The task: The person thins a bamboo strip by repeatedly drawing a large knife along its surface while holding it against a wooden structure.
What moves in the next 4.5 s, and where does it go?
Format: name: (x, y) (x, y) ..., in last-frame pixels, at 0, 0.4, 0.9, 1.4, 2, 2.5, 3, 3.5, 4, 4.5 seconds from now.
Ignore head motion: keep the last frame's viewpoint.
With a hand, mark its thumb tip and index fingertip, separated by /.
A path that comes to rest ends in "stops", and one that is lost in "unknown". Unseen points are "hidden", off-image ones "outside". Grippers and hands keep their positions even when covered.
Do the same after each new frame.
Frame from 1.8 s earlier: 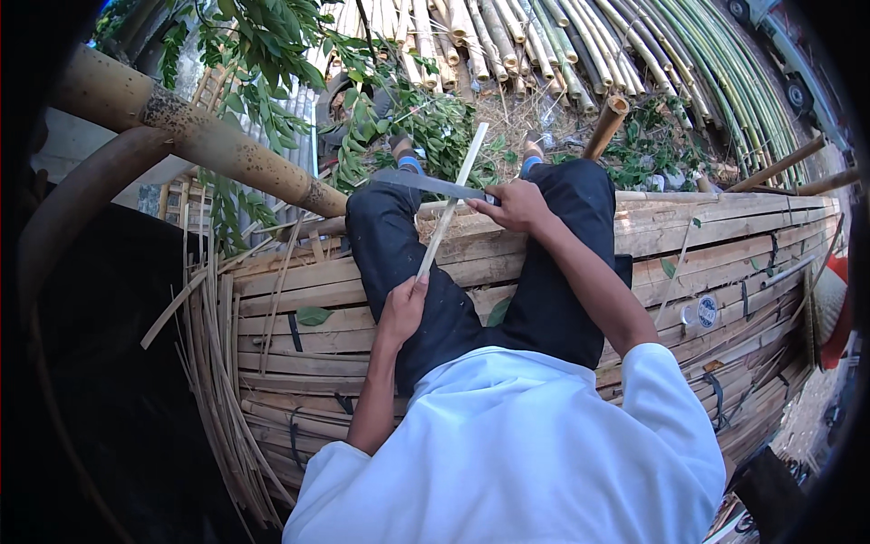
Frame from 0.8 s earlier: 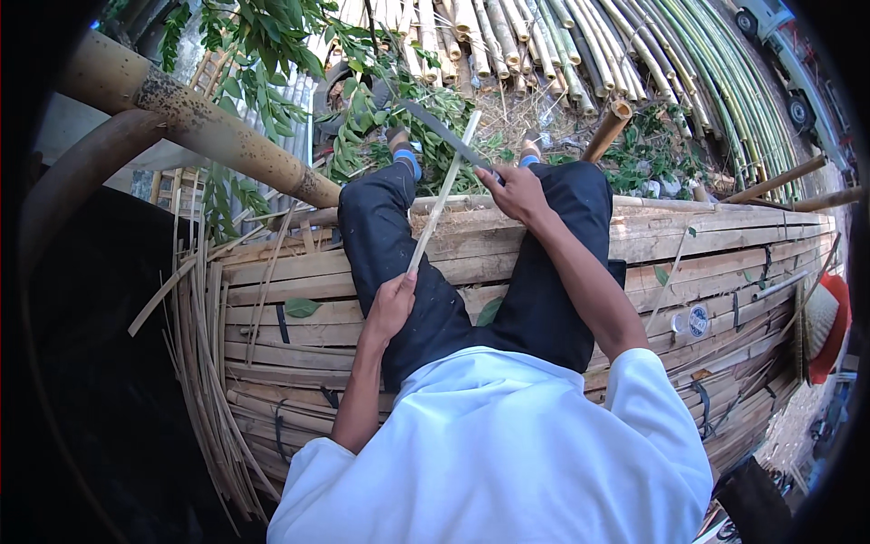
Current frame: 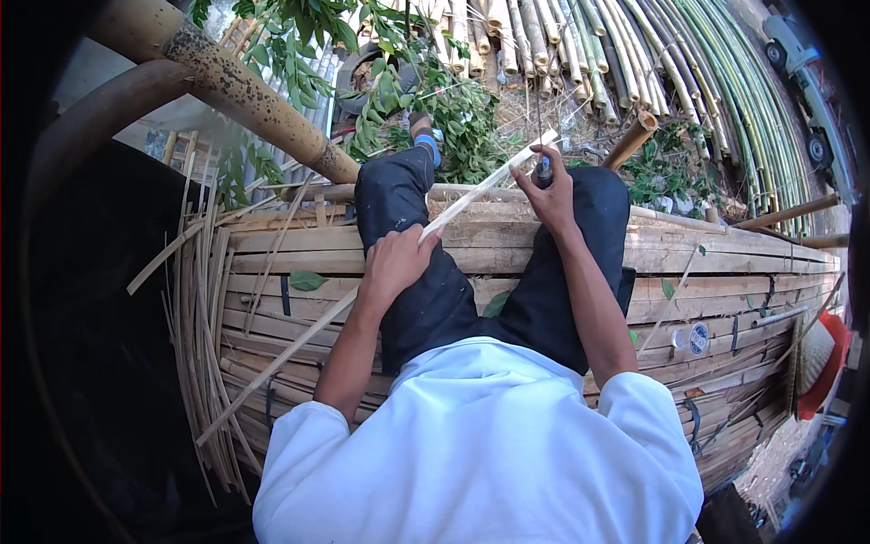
large knife with black handle: (541, 139) (492, 144) (569, 131) (641, 136) (667, 152) (730, 232) (754, 332) (637, 227) (558, 177) (519, 211)
long pale bamboo strip: (397, 256) (402, 210) (439, 150) (369, 142) (368, 148) (394, 220) (691, 184) (637, 114) (562, 109) (517, 195)
left hand: (437, 229)/(417, 241) (459, 257)/(451, 230) (449, 255)/(457, 219) (410, 283)/(421, 253) (414, 215)/(416, 190) (424, 167)/(425, 148) (482, 217)/(486, 199) (567, 224)/(577, 220) (503, 239)/(509, 249) (428, 276)/(419, 286)
right hand: (522, 163)/(540, 151) (504, 186)/(523, 172) (539, 154)/(554, 165) (568, 156)/(573, 152) (594, 165)/(591, 162) (674, 233)/(672, 224) (731, 325)/(724, 326) (620, 220)/(616, 224) (559, 169)/(555, 171) (516, 204)/(508, 211)

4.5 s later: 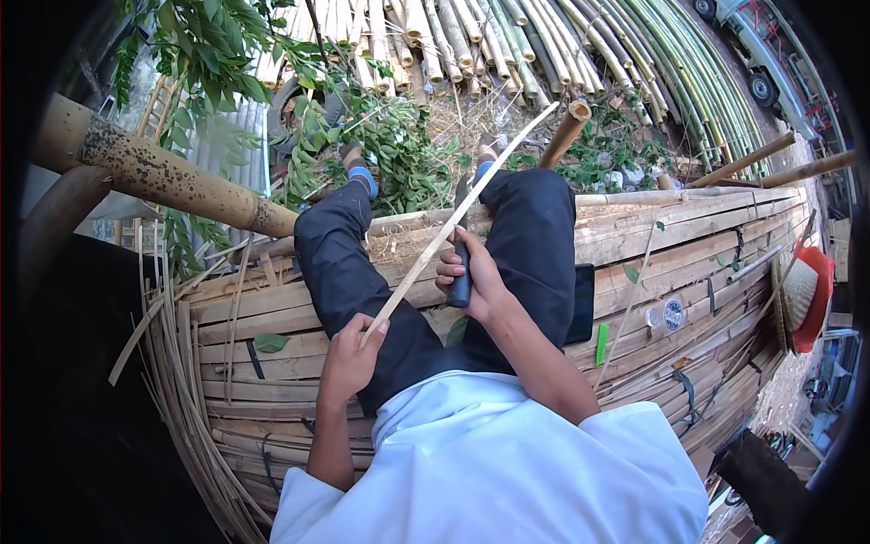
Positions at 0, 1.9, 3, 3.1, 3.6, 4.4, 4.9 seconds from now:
large knife with black handle: (461, 234) (447, 223) (379, 244) (383, 258) (396, 264) (412, 224) (427, 164)
long pale bamboo strip: (455, 218) (426, 221) (421, 199) (431, 203) (434, 225) (422, 219) (424, 213)
left hand: (382, 320)/(377, 331) (389, 345)/(399, 363) (401, 310)/(405, 321) (406, 315)/(409, 325) (410, 339)/(413, 351) (391, 341)/(390, 351) (388, 362)/(387, 369)
right hand: (456, 227)/(450, 236) (429, 241)/(427, 243) (439, 260)/(452, 250) (449, 262)/(457, 254) (468, 253)/(473, 247) (477, 212)/(484, 205) (481, 178)/(491, 176)

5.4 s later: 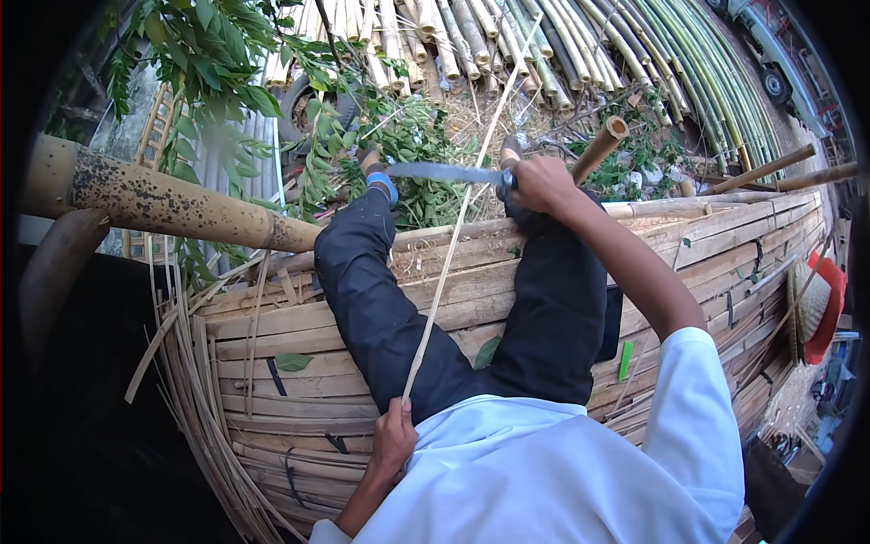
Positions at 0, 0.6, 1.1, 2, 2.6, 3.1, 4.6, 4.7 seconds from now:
large knife with black handle: (455, 173) (475, 143) (492, 98) (400, 260) (441, 217) (427, 258) (411, 274) (420, 223)
long pale bamboo strip: (457, 228) (447, 218) (447, 205) (425, 234) (449, 239) (446, 238) (429, 240) (426, 246)
left hand: (406, 401)/(405, 404) (403, 402)/(403, 405) (401, 403)/(400, 406) (412, 352)/(415, 362) (423, 380)/(426, 395) (422, 373)/(428, 394) (412, 370)/(420, 392) (414, 368)/(421, 390)
right hand: (517, 186)/(524, 181) (526, 167)/(532, 163) (489, 135)/(496, 155) (452, 289)/(465, 284) (504, 230)/(511, 221) (487, 231)/(493, 223) (468, 249)/(470, 239) (470, 236)/(474, 228)

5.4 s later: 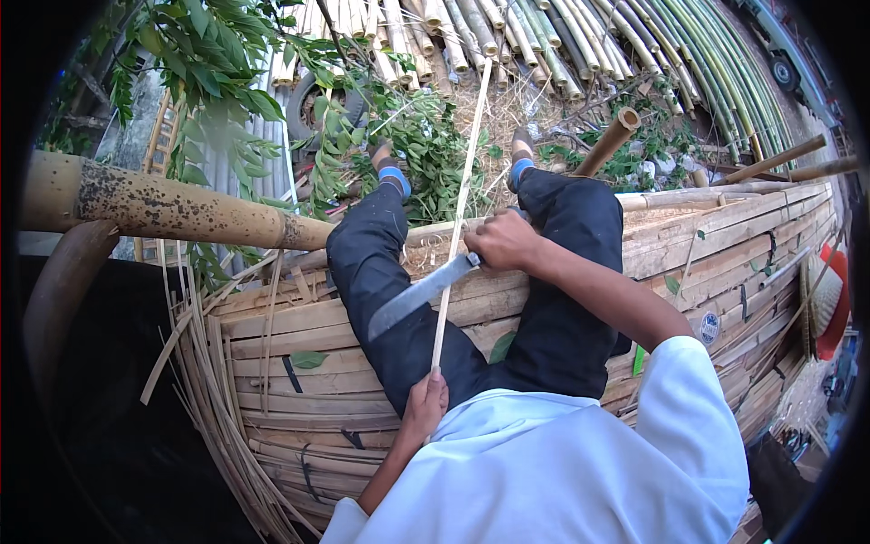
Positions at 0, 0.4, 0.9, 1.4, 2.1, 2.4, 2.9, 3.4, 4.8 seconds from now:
large knife with black handle: (432, 284) (425, 250) (437, 243) (439, 190) (453, 195) (449, 132) (443, 167) (441, 148) (422, 266)
long pale bamboo strip: (455, 238) (449, 238) (444, 235) (447, 235) (446, 260) (426, 281) (437, 264) (431, 258) (442, 279)
left hand: (434, 364)/(439, 385) (436, 365)/(442, 386) (433, 366)/(440, 386) (434, 364)/(439, 388) (417, 386)/(423, 406) (411, 432)/(416, 448) (405, 398)/(405, 395) (407, 400)/(412, 405) (429, 335)/(432, 345)
right hand: (477, 248)/(480, 238) (489, 235)/(493, 227) (495, 223)/(498, 216) (493, 207)/(498, 200) (510, 179)/(512, 171) (514, 141)/(522, 139) (489, 188)/(503, 188) (437, 212)/(448, 220) (492, 252)/(501, 243)

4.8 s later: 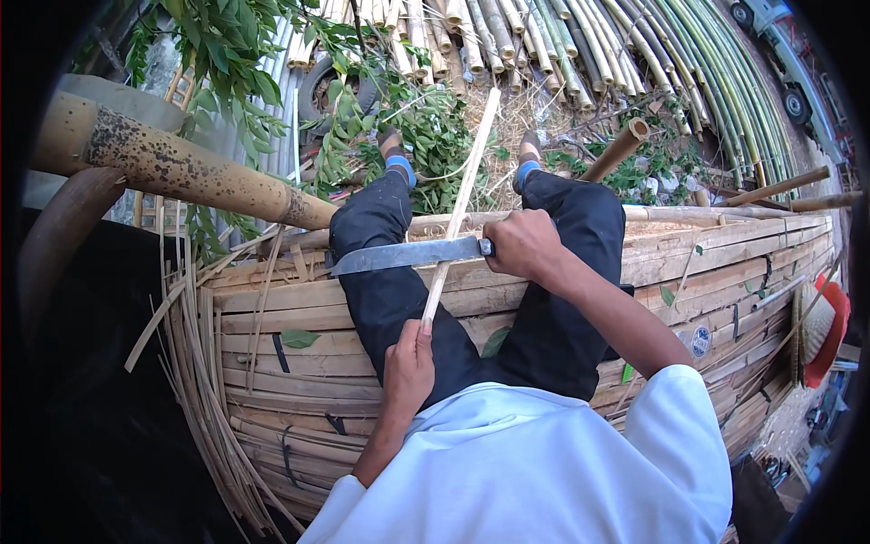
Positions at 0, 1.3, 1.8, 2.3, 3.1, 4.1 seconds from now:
large knife with black handle: (424, 253) (524, 99) (416, 251) (458, 185) (443, 229) (414, 320)
long pale bamboo strip: (443, 267) (418, 304) (425, 286) (429, 297) (438, 285) (456, 274)
left hand: (426, 321)/(427, 333) (406, 361)/(412, 377) (414, 330)/(416, 339) (416, 350)/(415, 361) (420, 336)/(420, 344) (442, 322)/(448, 328)
right hand: (494, 246)/(504, 238) (550, 132)/(560, 133) (481, 255)/(489, 245) (520, 202)/(531, 199) (508, 242)/(514, 236) (479, 312)/(478, 296)

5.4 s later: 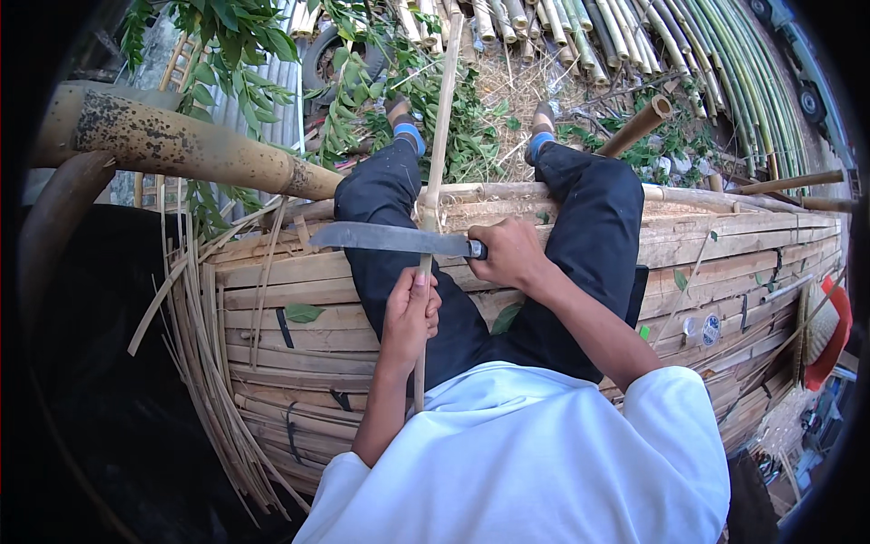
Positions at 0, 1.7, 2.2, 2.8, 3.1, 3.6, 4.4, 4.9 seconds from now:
large knife with black handle: (408, 241) (429, 181) (449, 149) (519, 114) (512, 153) (674, 237) (655, 254) (649, 255)
long pale bamboo strip: (428, 231) (434, 231) (433, 237) (456, 243) (364, 213) (410, 214) (420, 212) (420, 215)
left hand: (420, 269)/(435, 283) (418, 330)/(428, 349) (407, 347)/(417, 365) (412, 352)/(420, 366) (369, 303)/(382, 314) (402, 280)/(409, 292) (415, 275)/(418, 289) (418, 277)/(418, 292)
right hand: (474, 245)/(476, 237) (494, 188)/(497, 183) (497, 146)/(505, 147) (507, 126)/(519, 138) (493, 142)/(494, 158) (642, 277)/(650, 251) (631, 307)/(651, 273) (628, 305)/(646, 273)

